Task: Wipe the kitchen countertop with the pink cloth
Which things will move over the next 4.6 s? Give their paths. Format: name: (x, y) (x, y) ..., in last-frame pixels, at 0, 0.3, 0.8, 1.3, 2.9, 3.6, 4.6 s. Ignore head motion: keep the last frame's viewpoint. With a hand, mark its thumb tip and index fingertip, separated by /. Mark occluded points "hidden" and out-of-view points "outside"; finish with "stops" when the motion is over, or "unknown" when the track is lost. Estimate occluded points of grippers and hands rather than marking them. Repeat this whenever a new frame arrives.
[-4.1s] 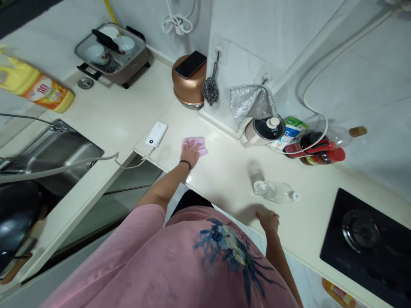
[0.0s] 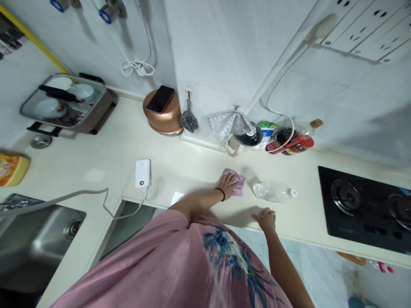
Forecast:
pink cloth: (234, 181) (205, 165) (195, 176) (205, 182) (174, 194) (237, 177) (241, 190)
left hand: (233, 191)/(238, 181) (207, 175)/(209, 167) (196, 184)/(200, 178) (206, 191)/(210, 182) (181, 203)/(178, 190) (238, 186)/(242, 178) (242, 202)/(247, 192)

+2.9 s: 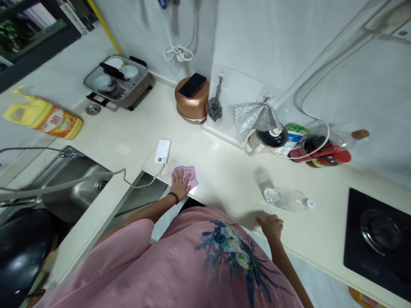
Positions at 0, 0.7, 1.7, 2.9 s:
pink cloth: (186, 177) (250, 177) (250, 191) (217, 164)
left hand: (190, 187)/(189, 175) (248, 186)/(255, 179) (249, 202)/(257, 194) (219, 173)/(221, 163)

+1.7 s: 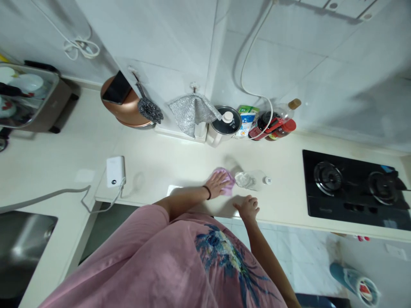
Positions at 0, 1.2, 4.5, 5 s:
pink cloth: (223, 181) (184, 164) (183, 182) (183, 182)
white power bank: (116, 171) (116, 171) (116, 169) (73, 170)
clear plastic bottle: (252, 180) (252, 180) (253, 176) (179, 171)
left hand: (224, 192)/(230, 182) (188, 173)/(188, 162) (126, 176)/(109, 168) (81, 178)/(58, 170)
right hand: (235, 204)/(250, 197) (236, 204)/(251, 197) (245, 177)/(262, 171) (174, 176)/(183, 160)

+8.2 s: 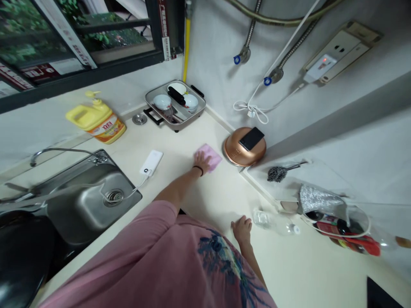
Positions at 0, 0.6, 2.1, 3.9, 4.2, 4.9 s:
pink cloth: (209, 157) (216, 189) (184, 160) (219, 140) (207, 152) (182, 165)
clear plastic bottle: (275, 222) (275, 222) (275, 222) (275, 222) (275, 222) (270, 215)
left hand: (212, 168)/(211, 161) (212, 201)/(217, 190) (186, 168)/(183, 159) (221, 147)/(224, 141) (208, 160)/(210, 151) (184, 175)/(184, 164)

